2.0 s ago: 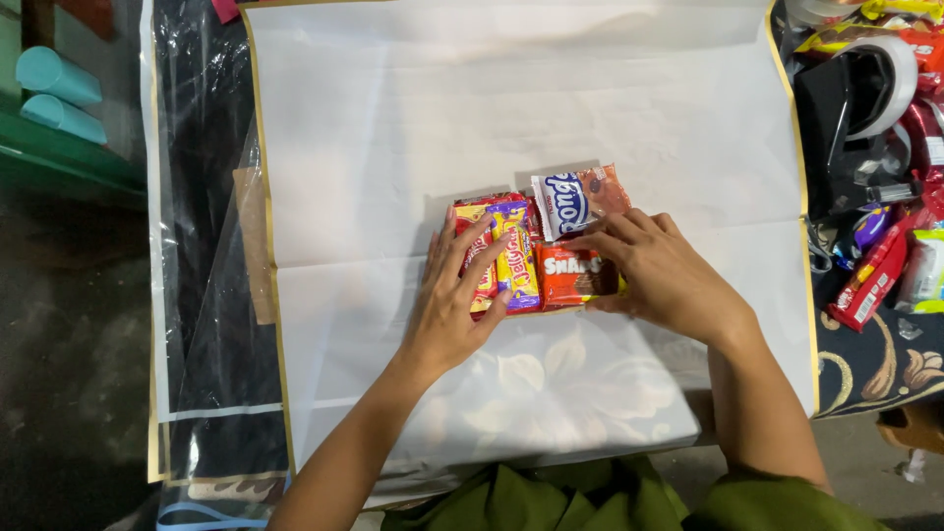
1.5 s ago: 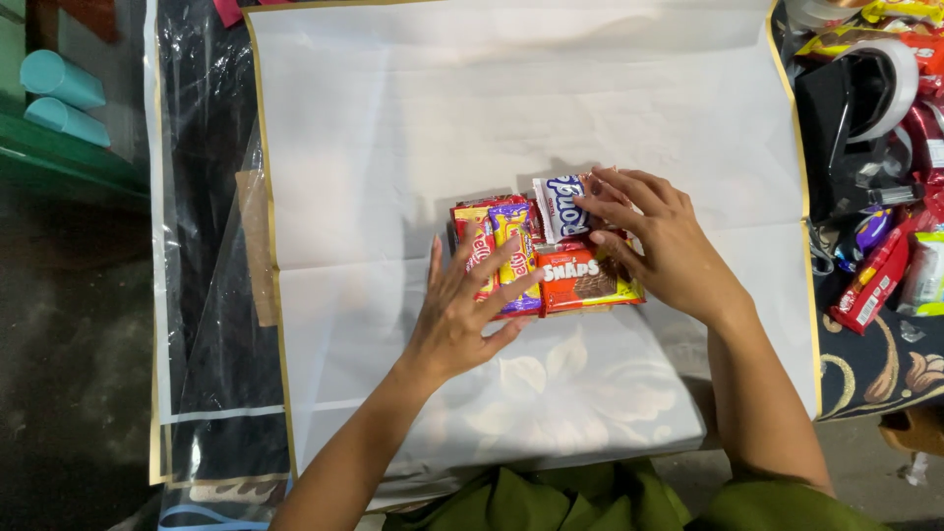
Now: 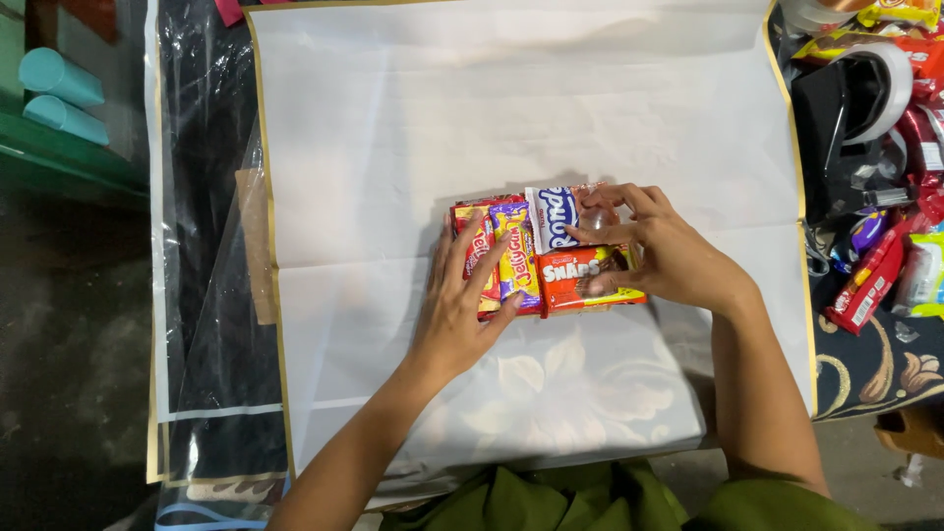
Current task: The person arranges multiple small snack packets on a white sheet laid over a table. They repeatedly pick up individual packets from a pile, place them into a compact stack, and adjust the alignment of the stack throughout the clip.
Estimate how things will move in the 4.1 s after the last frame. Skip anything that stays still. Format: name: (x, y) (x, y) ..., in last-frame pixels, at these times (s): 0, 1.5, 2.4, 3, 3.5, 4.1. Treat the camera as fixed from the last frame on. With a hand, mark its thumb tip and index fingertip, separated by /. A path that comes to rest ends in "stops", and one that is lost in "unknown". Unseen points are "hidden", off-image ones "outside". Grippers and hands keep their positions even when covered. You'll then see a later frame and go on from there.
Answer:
brown and white Ronde snack packet: (571, 217) (569, 217) (571, 216) (599, 222) stops
left hand: (519, 293)/(509, 232) (517, 299)/(504, 233) (514, 294)/(505, 235) (487, 281)/(466, 219) (798, 347)/(822, 290) (839, 321)/(863, 268)
right hand: (588, 292)/(571, 238) (593, 297)/(575, 221) (586, 248)/(581, 194) (621, 248)/(619, 191) (813, 286)/(852, 254) (858, 302)/(891, 283)

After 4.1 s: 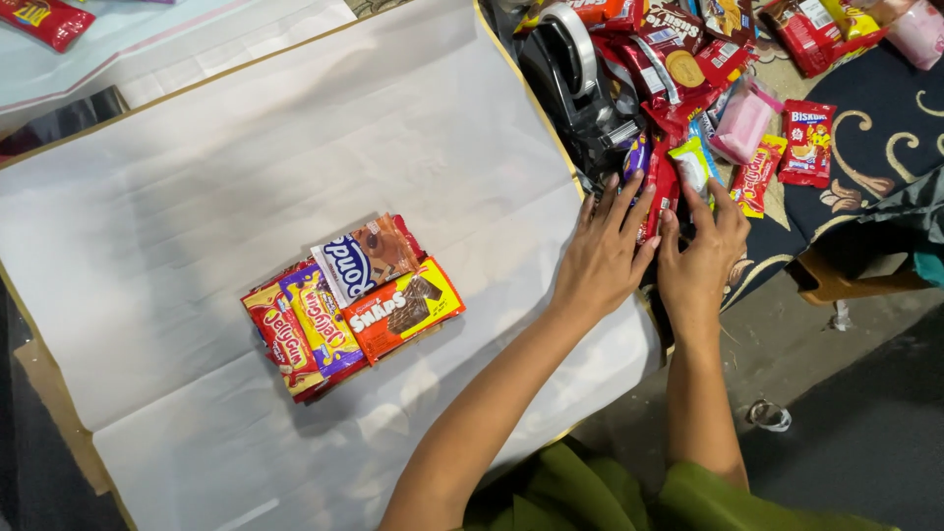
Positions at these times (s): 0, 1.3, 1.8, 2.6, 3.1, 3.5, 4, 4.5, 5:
red Biskuat snack packet: hidden hidden hidden (592, 91) (485, 232) (414, 285) (436, 306) (446, 313) (435, 307)
left hand: (655, 237)/(653, 184) (652, 242)/(643, 180) (658, 245)/(659, 191) (636, 214)/(618, 177) (487, 266)/(482, 239) (411, 326)/(397, 315) (408, 342)/(403, 339) (424, 348)/(410, 344) (410, 345)/(360, 305)
right hand: (669, 213)/(685, 187) (653, 81)/(657, 93) unknown

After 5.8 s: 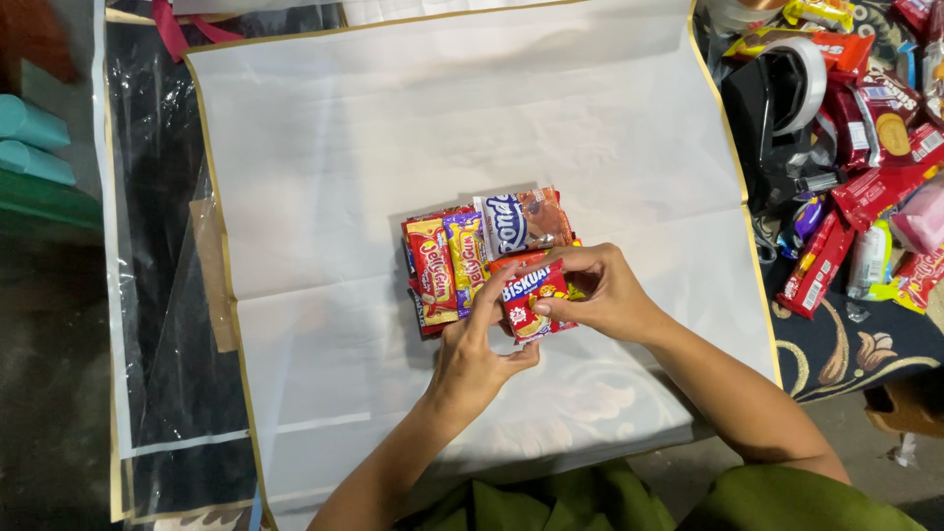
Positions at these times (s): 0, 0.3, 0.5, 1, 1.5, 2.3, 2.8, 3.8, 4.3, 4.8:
red Biskuat snack packet: (537, 299) (528, 291) (524, 290) (537, 290) (539, 299) (535, 318) (536, 320) (535, 292) stops
left hand: (534, 340)/(511, 264) (520, 323)/(511, 261) (518, 321)/(510, 257) (540, 335)/(525, 255) (528, 319)/(519, 295) (540, 320)/(520, 304) (545, 331)/(536, 308) (472, 398)/(470, 324) unknown
right hand: (528, 311)/(522, 281) (527, 307)/(521, 274) (527, 306)/(525, 277) (537, 296)/(538, 268) (547, 280)/(548, 289) (542, 287)/(545, 294) (533, 303)/(537, 293) (549, 280)/(549, 267) stops

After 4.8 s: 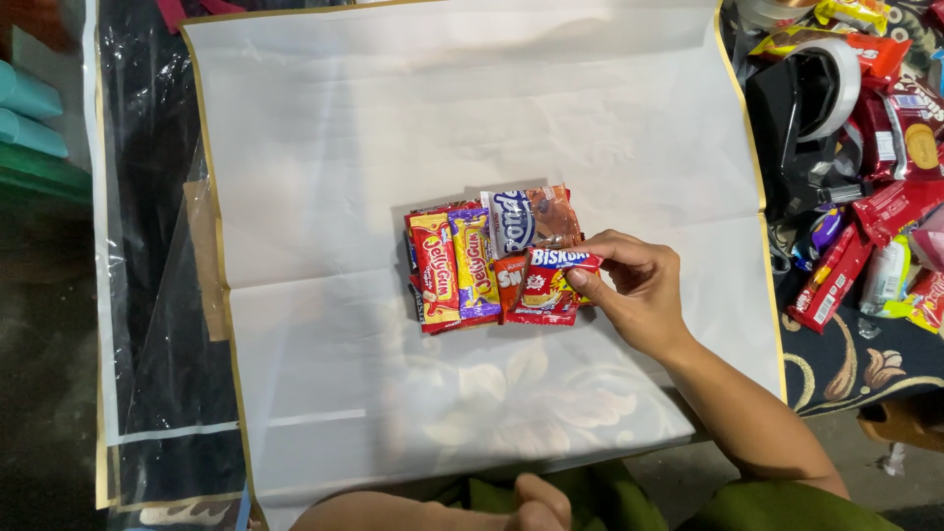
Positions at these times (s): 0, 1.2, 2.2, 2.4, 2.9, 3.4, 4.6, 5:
red Biskuat snack packet: (555, 285) (526, 265) (543, 279) (544, 282) (556, 289) (546, 299) (561, 194) (607, 179)
left hand: (561, 510)/(542, 475) (516, 252)/(508, 236) (524, 271)/(520, 245) (523, 284)/(530, 269) (551, 301)/(561, 305) (533, 293)/(541, 292) (488, 248)/(457, 190) (548, 262)/(541, 223)
right hand: (567, 273)/(565, 255) (848, 165)/(837, 178) (859, 227)/(833, 232) (840, 235)/(831, 261) (600, 286)/(584, 291) (546, 301)/(561, 292) (569, 208)/(573, 171) (620, 179)/(634, 137)

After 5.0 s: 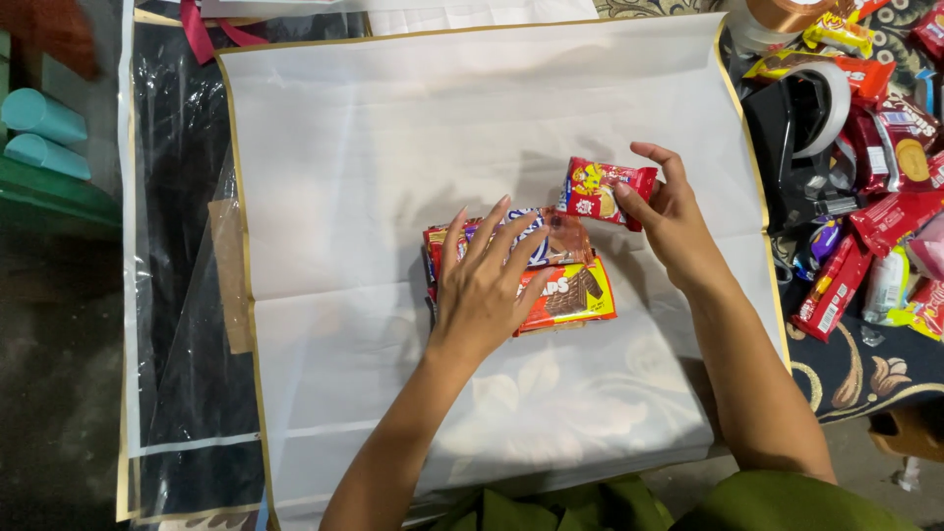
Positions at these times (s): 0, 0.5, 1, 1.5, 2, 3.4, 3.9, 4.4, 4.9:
orange Snaps snack packet: (565, 295) (565, 295) (565, 295) (565, 295) (565, 295) (565, 295) (558, 295) (531, 310) (531, 310)
red Biskuat snack packet: (608, 192) (608, 203) (598, 218) hidden hidden hidden hidden hidden hidden
red JellyGum snack packet: (458, 267) (458, 267) (458, 267) (458, 267) (458, 267) hidden (455, 282) (450, 280) (446, 283)
left hand: (552, 270)/(545, 233) (538, 264)/(527, 216) (535, 256)/(520, 207) (541, 263)/(529, 216) (495, 245)/(503, 194) (524, 309)/(485, 214) (492, 320)/(449, 220) (466, 351)/(433, 224) (458, 351)/(433, 236)
right hand: (620, 191)/(633, 152) (619, 195)/(631, 176) (584, 234)/(587, 200) (595, 240)/(564, 214) (562, 257)/(563, 201) (565, 295)/(560, 179) (557, 314)/(540, 196) (510, 322)/(502, 289) (501, 330)/(493, 300)

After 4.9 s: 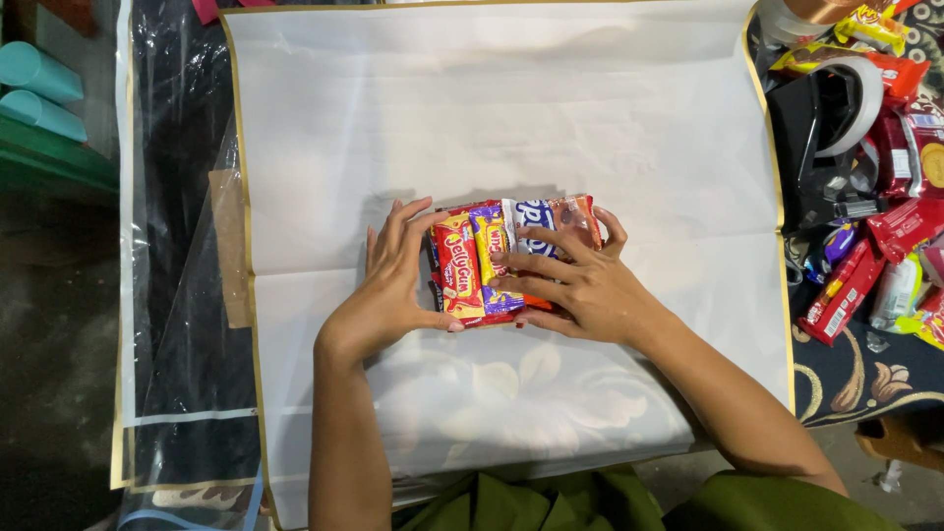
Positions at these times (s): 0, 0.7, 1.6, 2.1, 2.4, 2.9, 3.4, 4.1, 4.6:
left hand: (468, 337)/(447, 218) (430, 276)/(428, 294) (464, 261)/(429, 233) (490, 281)/(468, 195) (500, 315)/(486, 218) (521, 315)/(492, 205) (536, 301)/(511, 207) (720, 386)/(750, 328) (760, 373)/(776, 326)
right hand: (513, 317)/(505, 286) (515, 317)/(502, 287) (517, 321)/(504, 284) (514, 323)/(500, 273) (514, 325)/(499, 270) (527, 307)/(513, 261) (554, 271)/(529, 242) (842, 279)/(837, 262) (909, 322)/(926, 311)

